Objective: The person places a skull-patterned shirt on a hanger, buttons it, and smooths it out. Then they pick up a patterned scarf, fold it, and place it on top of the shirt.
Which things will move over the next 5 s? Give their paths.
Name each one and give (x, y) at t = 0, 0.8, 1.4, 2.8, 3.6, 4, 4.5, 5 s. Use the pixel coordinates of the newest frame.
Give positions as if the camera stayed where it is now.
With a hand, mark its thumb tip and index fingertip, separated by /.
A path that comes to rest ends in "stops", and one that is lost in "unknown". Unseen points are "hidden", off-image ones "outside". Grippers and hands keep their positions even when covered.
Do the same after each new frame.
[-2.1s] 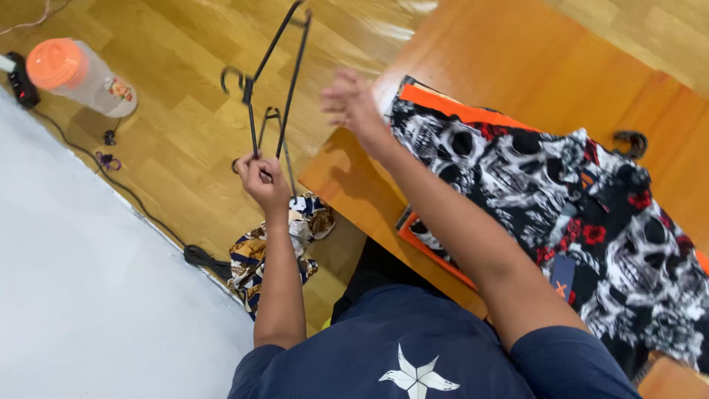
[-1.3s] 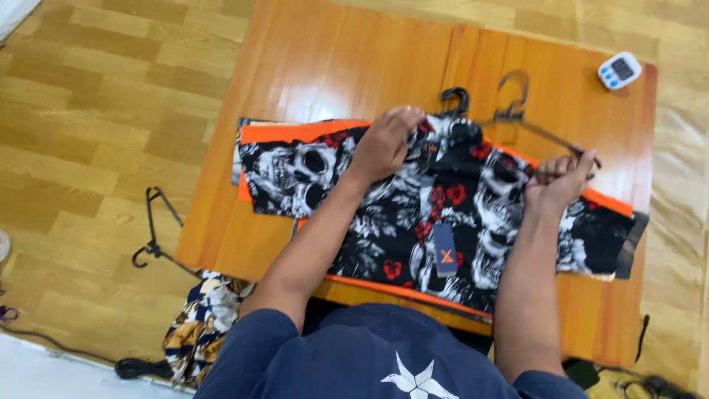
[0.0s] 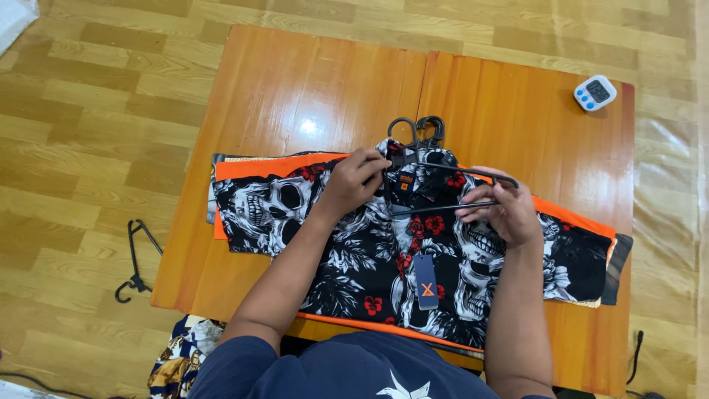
black plastic hanger: (427, 165) (415, 165) (416, 158) (409, 160) (433, 156) (433, 155) (428, 156) (435, 149)
left hand: (381, 167)/(390, 167) (384, 168)/(393, 153) (379, 168)/(395, 156) (401, 173)/(401, 168) (400, 176)/(401, 161) (392, 176)/(398, 170) (401, 182)/(409, 180) (400, 177)/(387, 179)
right hand: (496, 187)/(475, 167) (407, 217)/(414, 174) (464, 181)/(477, 181) (403, 221)/(405, 208) (413, 203)/(419, 198) (419, 210)/(427, 191) (417, 203)/(416, 192) (422, 194)/(427, 188)

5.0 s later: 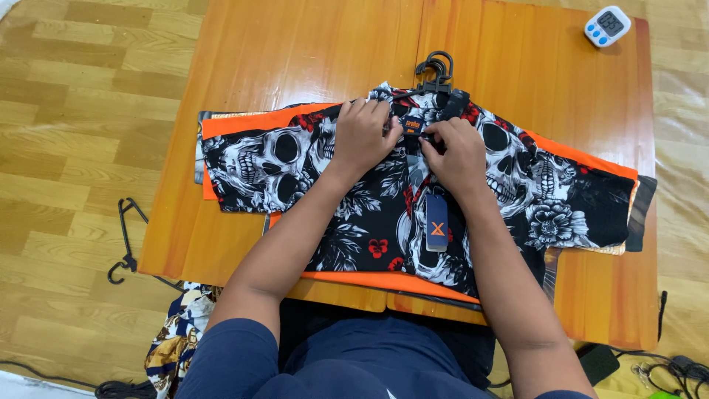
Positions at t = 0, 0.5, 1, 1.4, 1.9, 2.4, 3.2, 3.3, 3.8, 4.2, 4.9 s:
left hand: (398, 118)/(384, 122) (400, 112)/(391, 122) (388, 99)/(386, 110) (403, 115)/(402, 109) (405, 162)/(394, 158) (407, 168)/(399, 164) (407, 159)/(407, 159) (408, 160)/(407, 159) (408, 161)/(407, 161) (412, 165)/(411, 159) (409, 156)/(415, 155)
right hand: (423, 140)/(427, 133) (438, 124)/(440, 113) (445, 122)/(445, 113) (431, 127)/(430, 111) (417, 148)/(431, 166) (413, 177)/(427, 171) (424, 163)/(418, 160) (424, 165)/(418, 161) (423, 163)/(416, 160) stops

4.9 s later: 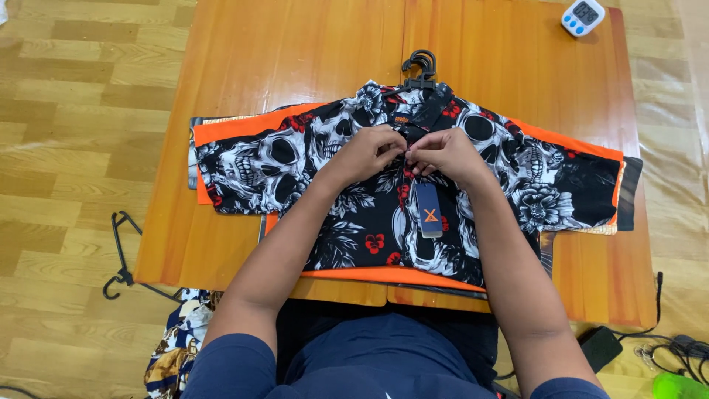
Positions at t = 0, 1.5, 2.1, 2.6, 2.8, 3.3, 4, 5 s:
left hand: (399, 150)/(405, 149) (405, 150)/(403, 147) (402, 146)/(400, 136) (387, 124)/(393, 112) (396, 130)/(400, 120) (399, 134)/(407, 123) (404, 128)/(409, 123) (402, 123)/(413, 117)
right hand: (409, 155)/(407, 152) (403, 158)/(407, 156) (413, 148)/(408, 149) (416, 130)/(417, 123) (409, 134)/(410, 123) (403, 133)/(405, 124) (415, 129)/(413, 124) (408, 128)/(408, 120)

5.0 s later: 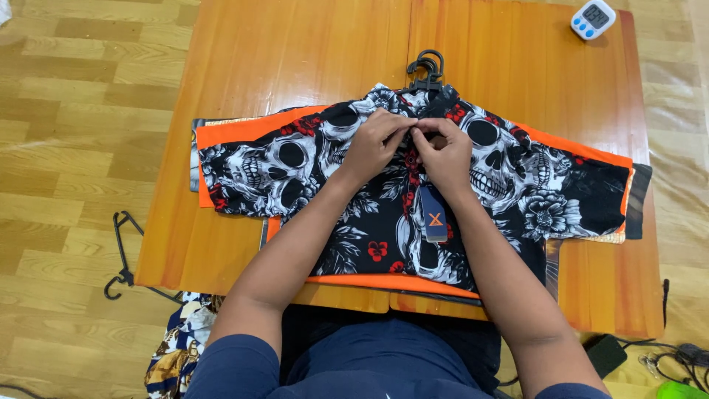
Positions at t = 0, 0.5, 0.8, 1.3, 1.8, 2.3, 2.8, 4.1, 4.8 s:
left hand: (407, 125)/(419, 120) (410, 128)/(414, 120) (410, 126)/(414, 117) (408, 123)/(412, 112) (412, 124)/(412, 117) (408, 124)/(405, 120) (410, 125)/(399, 122) (409, 129)/(408, 130) (415, 135)/(385, 97)
right hand: (413, 130)/(413, 122) (411, 132)/(413, 124) (410, 134)/(412, 125) (410, 135)/(417, 127) (411, 135)/(414, 129) (413, 133)/(414, 130) (419, 132)/(419, 131) (420, 128)/(419, 130) (438, 117)/(456, 96)

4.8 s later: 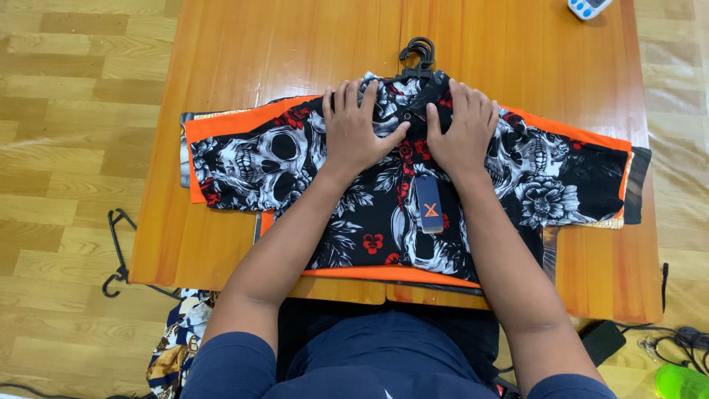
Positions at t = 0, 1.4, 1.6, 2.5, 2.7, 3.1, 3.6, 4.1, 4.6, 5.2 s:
left hand: (408, 125)/(376, 86) (409, 126)/(392, 100) (408, 126)/(391, 101) (415, 133)/(397, 108) (414, 131)/(400, 112) (411, 138)/(400, 109) (407, 150)/(399, 141) (397, 279)/(398, 245) (281, 248)/(273, 250) (267, 140)/(261, 115)
right hand: (431, 106)/(450, 83) (437, 104)/(456, 88) (441, 103)/(466, 89) (484, 151)/(499, 117) (502, 150)/(507, 129) (503, 152)/(506, 134) (501, 158)/(505, 135) (483, 226)/(503, 198) (506, 237)/(529, 210) (554, 146)/(571, 125)

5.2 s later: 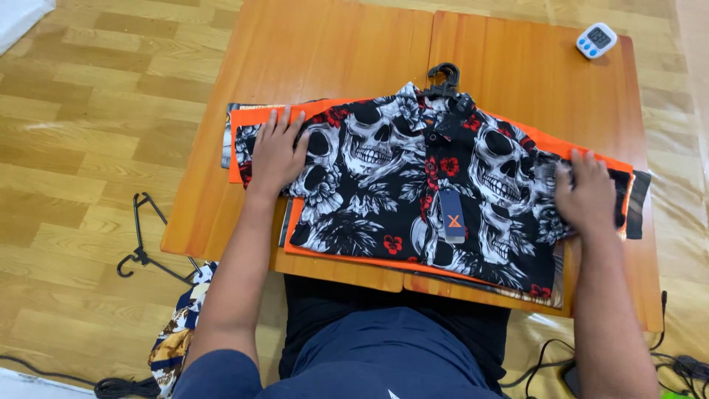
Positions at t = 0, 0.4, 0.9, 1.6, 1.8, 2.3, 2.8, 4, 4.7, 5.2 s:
left hand: (307, 135)/(302, 113) (273, 139)/(267, 142) (235, 113)/(237, 111) (237, 115)/(240, 115) (240, 114)/(240, 117) (260, 125)/(245, 129) (246, 115)/(234, 118) (272, 119)/(267, 103) (436, 107)/(412, 86) (423, 108)/(417, 98)
right hand: (564, 165)/(580, 148) (571, 171)/(581, 156) (599, 172)/(604, 170) (597, 173)/(609, 162) (597, 172)/(608, 164) (617, 166)/(626, 152) (303, 119)/(291, 101) (262, 162)/(265, 136) (452, 120)/(476, 98) (438, 109)/(457, 97)

